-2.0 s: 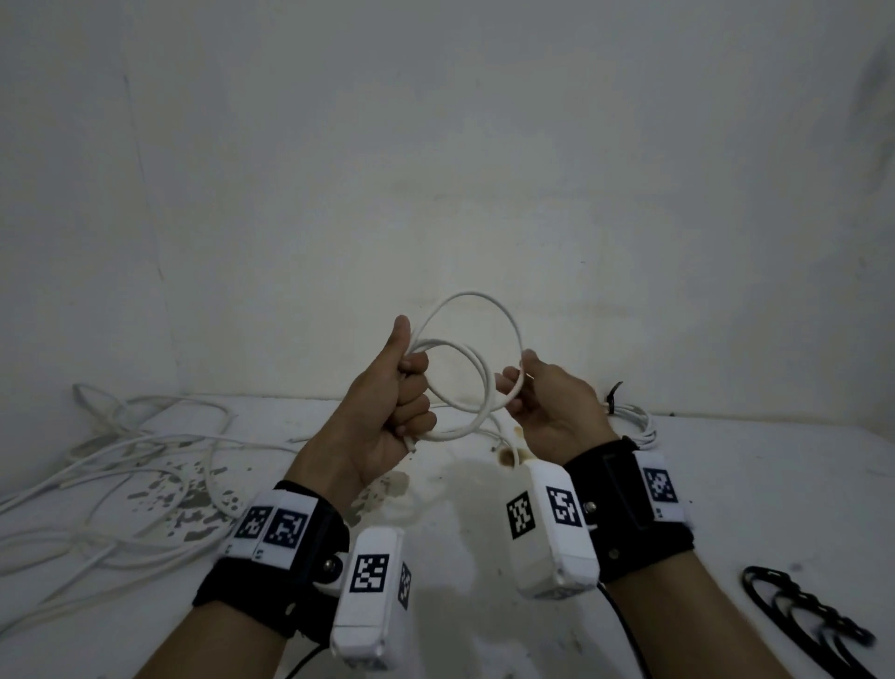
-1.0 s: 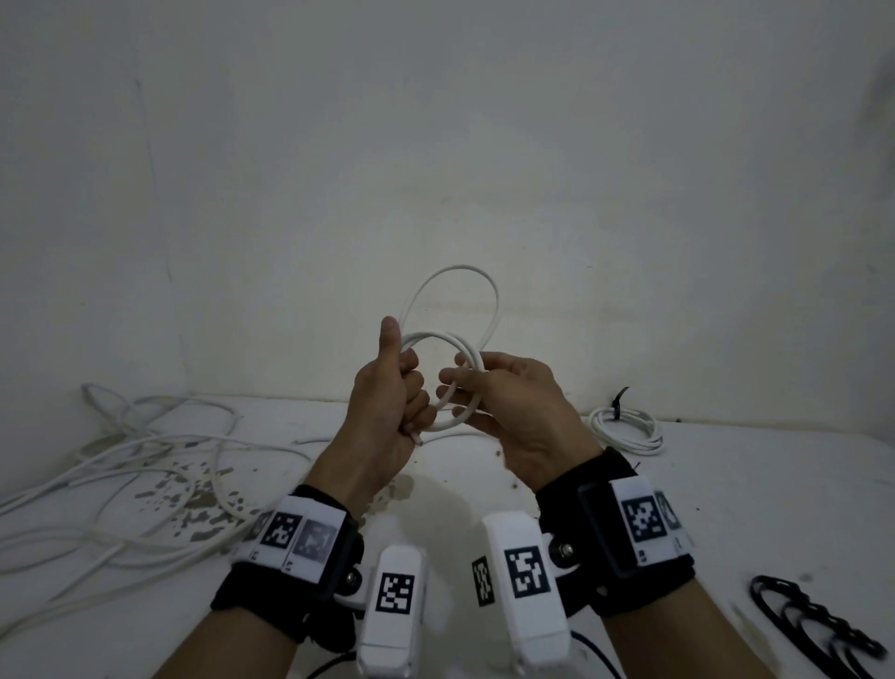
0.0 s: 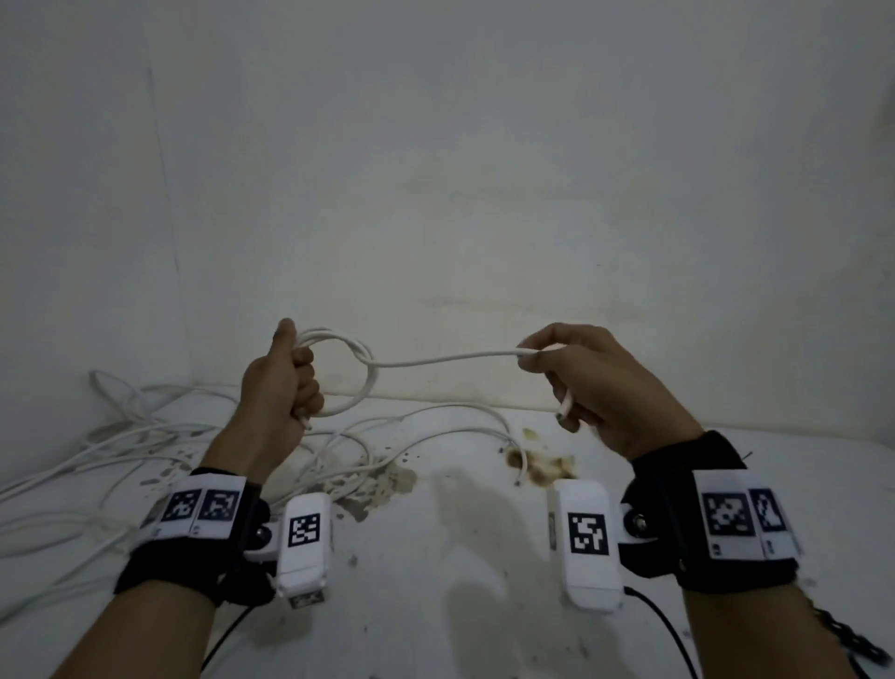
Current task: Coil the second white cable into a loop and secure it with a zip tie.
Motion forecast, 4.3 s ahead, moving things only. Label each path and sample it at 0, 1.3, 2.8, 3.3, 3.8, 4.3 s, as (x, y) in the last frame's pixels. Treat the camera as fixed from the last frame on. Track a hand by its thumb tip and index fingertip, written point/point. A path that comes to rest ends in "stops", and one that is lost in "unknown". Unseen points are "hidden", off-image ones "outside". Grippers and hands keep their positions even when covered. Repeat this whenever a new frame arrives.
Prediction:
white cable: (357, 367) (445, 408) (446, 393) (442, 436) (448, 429) (450, 427)
left hand: (290, 321)/(301, 359) (443, 339)/(478, 362) (442, 317)/(425, 371) (450, 345)/(432, 409) (447, 357)/(427, 403) (442, 360)/(437, 402)
right hand: (533, 361)/(525, 354) (445, 345)/(442, 370) (458, 379)/(469, 361) (443, 408)/(453, 414) (452, 384)/(457, 403) (464, 390)/(465, 422)

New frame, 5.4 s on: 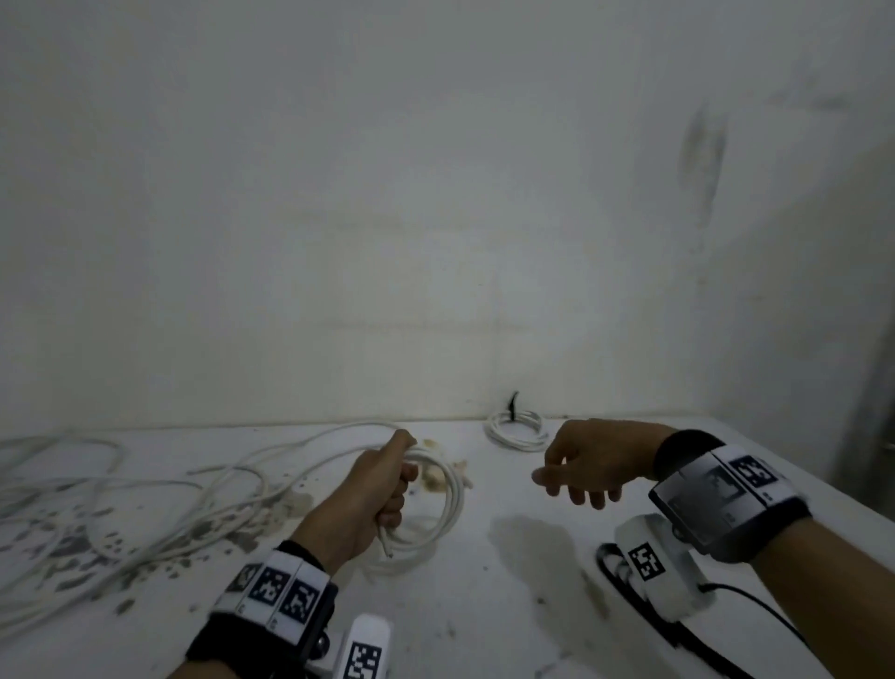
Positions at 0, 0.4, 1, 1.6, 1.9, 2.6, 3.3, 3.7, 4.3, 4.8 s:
white cable: (422, 500) (522, 507) (574, 523) (499, 497) (393, 482) (315, 465) (319, 471) (312, 472) stops
black zip tie: hidden hidden (731, 604) (510, 432) (396, 419) (325, 399) (348, 419) stops
left hand: (417, 438)/(408, 471) (510, 441)/(512, 477) (548, 457)/(562, 495) (474, 435)/(463, 477) (386, 428)/(387, 460) (322, 407)/(316, 431) (332, 422)/(344, 428) (331, 427)/(343, 420) stops
right hand: (536, 476)/(561, 499) (641, 597)/(690, 601) (681, 549)/(695, 559) (497, 461)/(499, 459) (407, 441)/(406, 448) (324, 401)/(329, 420) (359, 397)/(351, 411) (357, 403)/(349, 410) (362, 400)/(348, 394) (362, 401)/(347, 397)

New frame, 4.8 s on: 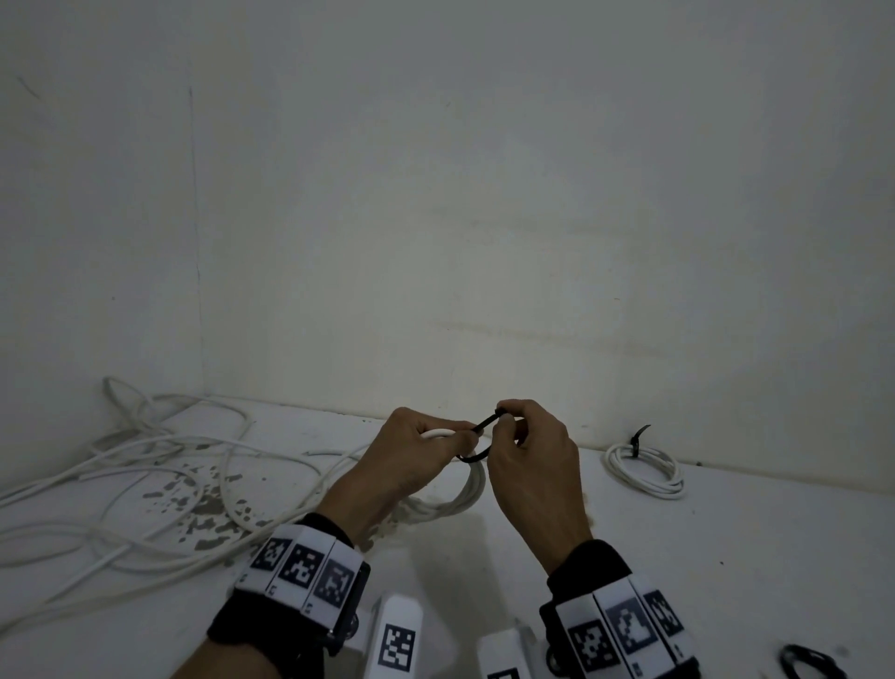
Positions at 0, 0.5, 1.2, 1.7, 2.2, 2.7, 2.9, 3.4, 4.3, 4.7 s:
white cable: (446, 479) (445, 479) (444, 480) (441, 479) (435, 475) (436, 471) (437, 471) (432, 472) (455, 461) (463, 470)
black zip tie: (484, 434) (483, 434) (485, 436) (484, 438) (479, 440) (483, 433) (484, 435) (479, 444) (491, 415) (501, 418)
left hand: (475, 437)/(487, 434) (476, 437)/(488, 431) (476, 439)/(488, 444) (471, 439)/(484, 431) (469, 438)/(485, 438) (465, 431)/(485, 423) (463, 434)/(486, 434) (468, 433)/(485, 441) (465, 395)/(470, 416) (472, 402)/(480, 426)
right hand: (509, 414)/(492, 407) (509, 415)/(492, 405) (512, 416)/(491, 416) (512, 419)/(492, 413) (501, 423)/(481, 414) (513, 416)/(486, 402) (512, 419)/(484, 405) (500, 424)/(469, 420) (532, 395)/(523, 395) (538, 383)/(532, 390)

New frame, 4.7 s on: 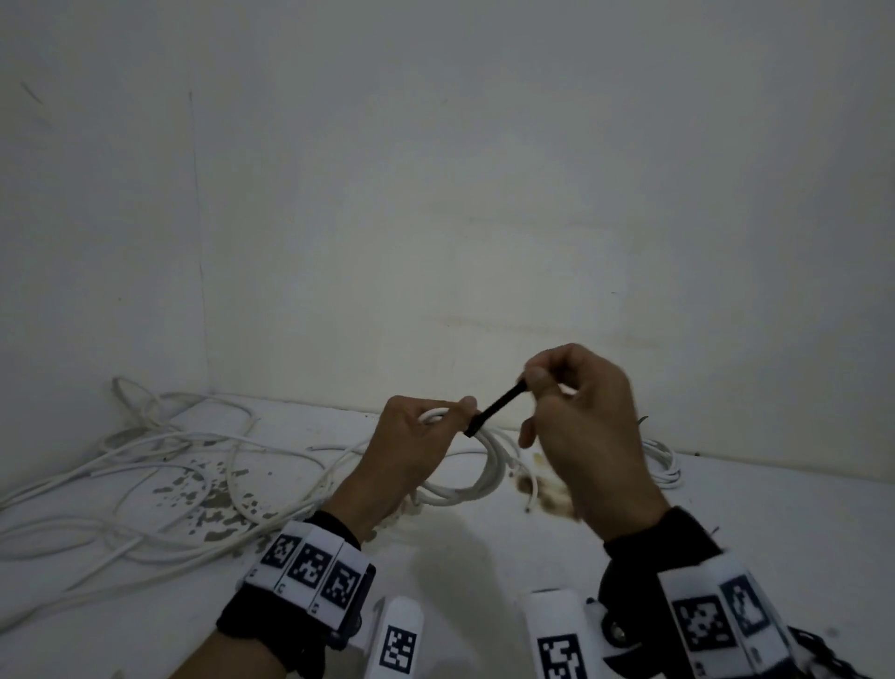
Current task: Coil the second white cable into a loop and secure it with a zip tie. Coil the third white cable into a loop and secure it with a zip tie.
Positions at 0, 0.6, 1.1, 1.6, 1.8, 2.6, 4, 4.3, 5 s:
white cable: (459, 459) (497, 462) (565, 451) (583, 441) (581, 444) stops
black zip tie: (494, 409) (499, 406) (582, 407) (597, 409) (598, 413) (610, 414) stops
white cable: hidden hidden hidden hidden hidden hidden (402, 294) (447, 435) (513, 370)
left hand: (469, 396)/(477, 419) (462, 386)/(449, 426) (522, 455)/(538, 457) (551, 442)/(544, 451) (551, 439)/(540, 454) (312, 454)/(322, 450) (266, 348)/(259, 389) (327, 325)/(333, 325) (493, 364)/(488, 410)
right hand: (532, 376)/(525, 382) (499, 457)/(516, 388) (578, 474)/(581, 482) (583, 458)/(586, 466) (584, 461)/(593, 476) (362, 500)/(377, 498) (545, 310)/(542, 348) (485, 429)/(514, 464) (522, 337)/(557, 356)

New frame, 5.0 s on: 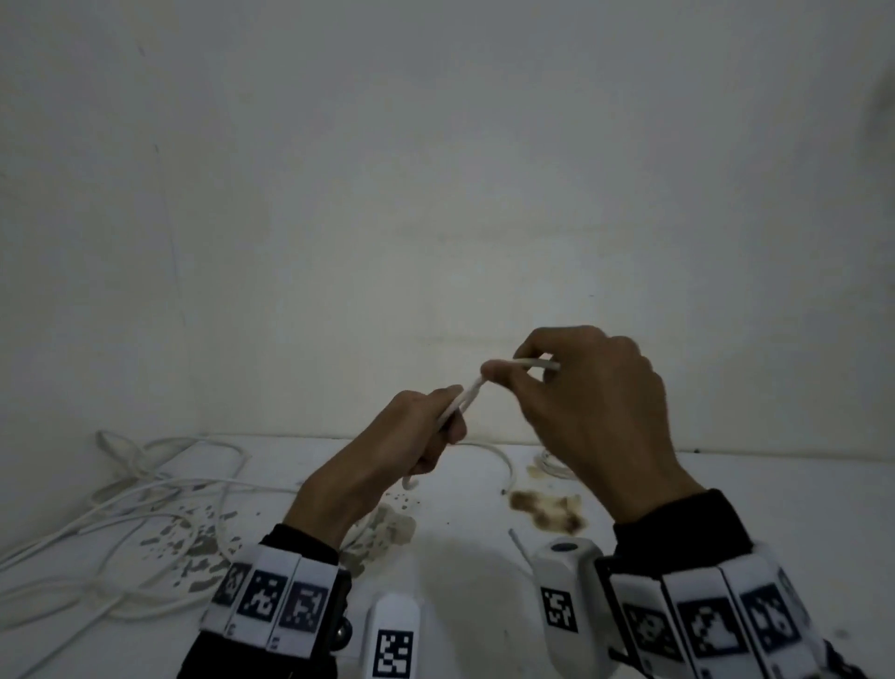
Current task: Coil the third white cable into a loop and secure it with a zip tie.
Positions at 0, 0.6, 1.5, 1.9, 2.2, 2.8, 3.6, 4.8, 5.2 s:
white cable: (473, 392) (447, 431) (486, 450) (448, 452) (422, 453) (373, 446) (348, 419) (418, 424) (441, 485)
left hand: (457, 386)/(451, 435) (429, 372)/(405, 426) (460, 377)/(419, 424) (434, 387)/(391, 421) (410, 392)/(366, 427) (351, 382)/(312, 422) (298, 398)/(298, 401) (416, 394)/(436, 418) (439, 436)/(443, 463)
right hand: (473, 359)/(514, 374) (541, 366)/(522, 368) (526, 403)/(534, 376) (508, 390)/(521, 405) (486, 406)/(509, 429) (482, 379)/(506, 410) (444, 433)/(434, 423) (392, 456)/(404, 454) (415, 458)/(434, 450)

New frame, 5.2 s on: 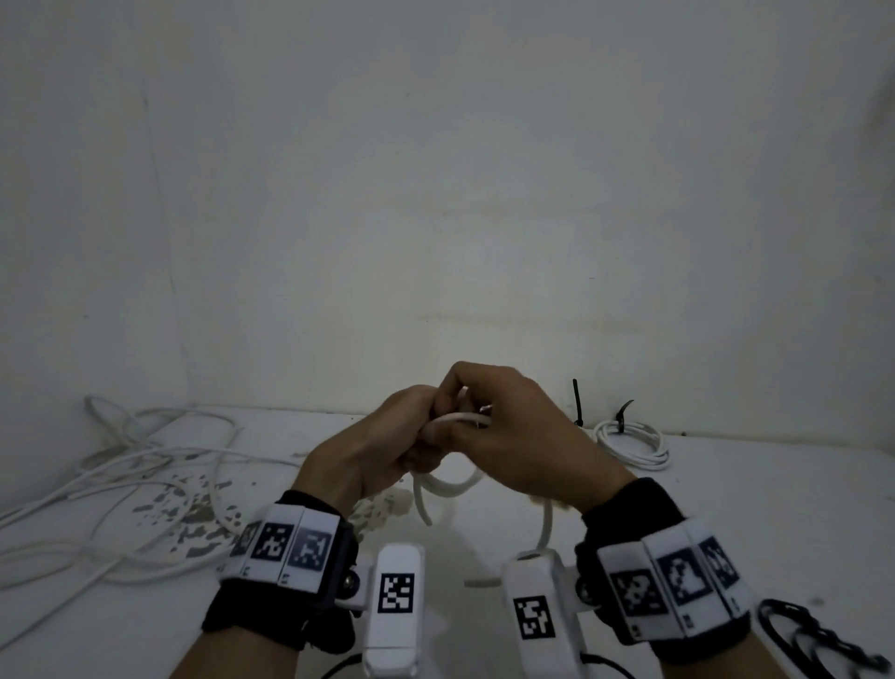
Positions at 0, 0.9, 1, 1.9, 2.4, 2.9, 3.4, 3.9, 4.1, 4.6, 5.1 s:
white cable: (450, 455) (471, 434) (470, 430) (427, 413) (408, 399) (422, 377) (456, 408) (471, 429) (465, 425) (490, 426) (490, 435)
left hand: (445, 408)/(453, 433) (442, 345)/(422, 400) (433, 334)/(423, 399) (393, 348)/(384, 390) (361, 356)/(350, 379) (372, 358)/(377, 375) (404, 354)/(457, 403) (443, 358)/(419, 399) (435, 350)/(421, 390) (459, 371)/(472, 397) (476, 370)/(457, 410)
right hand: (426, 428)/(444, 419) (496, 362)/(518, 405) (493, 364)/(495, 413) (482, 416)/(478, 408) (468, 403)/(461, 439) (464, 389)/(426, 410) (496, 363)/(486, 402) (492, 361)/(463, 396) (494, 365)/(459, 394) (513, 368)/(488, 388) (506, 384)/(471, 384)

